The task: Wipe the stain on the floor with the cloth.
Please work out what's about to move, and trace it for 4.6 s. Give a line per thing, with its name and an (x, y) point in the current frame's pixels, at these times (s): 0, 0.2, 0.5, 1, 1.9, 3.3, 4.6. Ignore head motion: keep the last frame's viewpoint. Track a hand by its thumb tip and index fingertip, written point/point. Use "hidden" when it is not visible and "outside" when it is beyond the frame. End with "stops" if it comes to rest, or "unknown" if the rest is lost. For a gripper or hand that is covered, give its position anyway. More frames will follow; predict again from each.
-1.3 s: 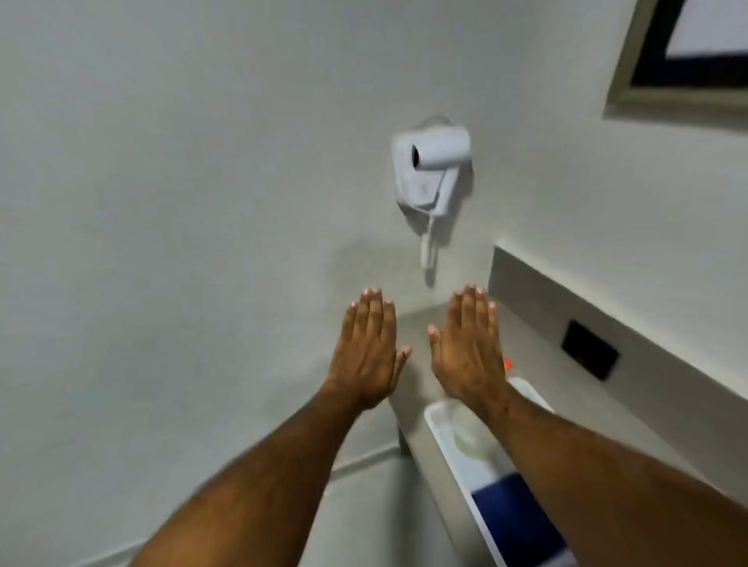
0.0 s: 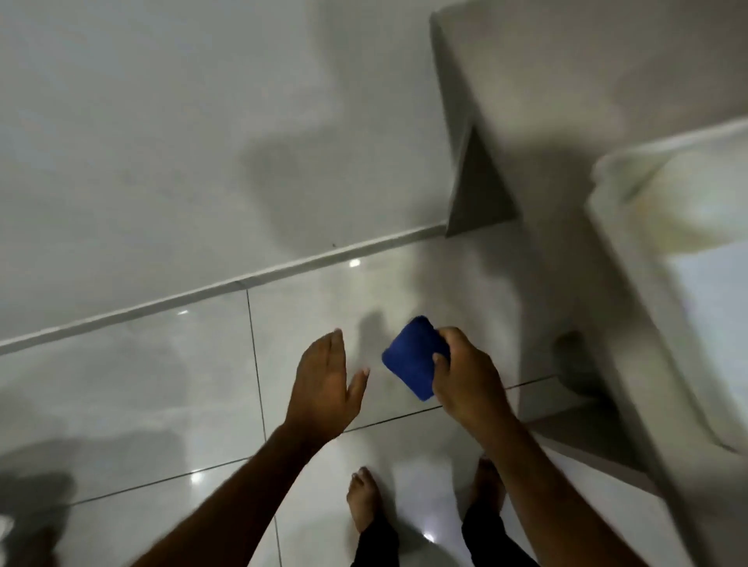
blue cloth: (417, 357) (414, 382) (427, 394) (385, 382) (460, 358) (448, 343) (438, 390)
left hand: (364, 369)/(337, 340) (362, 415)/(344, 375) (379, 428)/(363, 384) (381, 425)/(353, 374) (384, 413)/(357, 361) stops
right hand: (439, 350)/(435, 333) (426, 380)/(427, 371) (438, 396)/(442, 387) (370, 394)/(379, 374) (452, 357)/(469, 349) (441, 346)/(455, 334) (427, 393)/(444, 384)

